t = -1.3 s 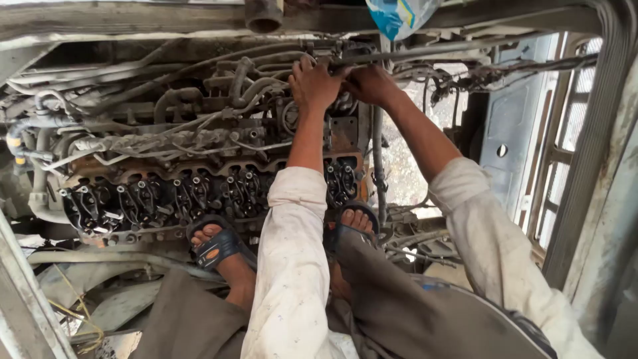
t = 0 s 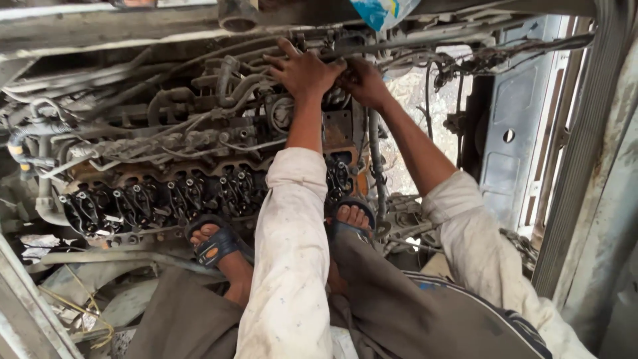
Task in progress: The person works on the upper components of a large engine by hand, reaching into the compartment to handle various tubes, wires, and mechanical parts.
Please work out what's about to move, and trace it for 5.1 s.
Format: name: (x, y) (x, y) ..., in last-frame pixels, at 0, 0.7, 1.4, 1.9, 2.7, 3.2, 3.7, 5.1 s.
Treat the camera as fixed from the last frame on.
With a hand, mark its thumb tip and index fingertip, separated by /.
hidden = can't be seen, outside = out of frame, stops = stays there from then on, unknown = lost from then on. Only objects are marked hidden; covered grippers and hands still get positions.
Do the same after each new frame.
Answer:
grey engine hose: (339, 68) (341, 66) (338, 71) (338, 72) (311, 72) (307, 73) (319, 70) (303, 63)
left hand: (342, 61)/(311, 56) (344, 56)/(310, 64) (344, 60)/(312, 69) (342, 62)/(314, 57) (297, 82)/(282, 69) (302, 83)/(285, 72) (309, 81)/(292, 72) outside
right hand: (340, 81)/(345, 67) (331, 80)/(333, 69) (336, 79)/(342, 71) (332, 83)/(336, 75) (324, 82)/(322, 68) (321, 83)/(321, 73) (326, 81)/(324, 62) (326, 75)/(337, 42)

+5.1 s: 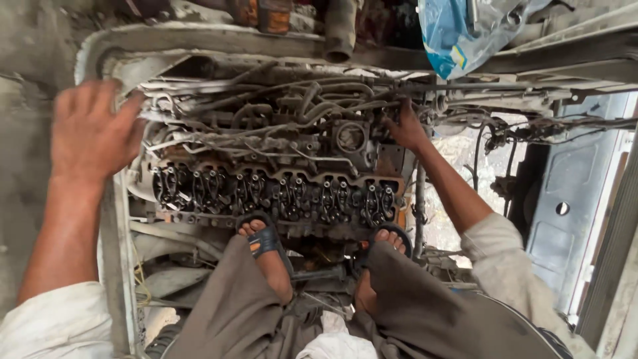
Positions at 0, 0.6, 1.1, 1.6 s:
grey engine hose: (367, 106) (319, 115) hidden hidden
left hand: (144, 124)/(133, 100) (107, 125)/(12, 83) (98, 121)/outside (99, 131)/(4, 95)
right hand: (384, 119)/(399, 95) (311, 36)/(319, 17) outside (77, 45)/(67, 17)

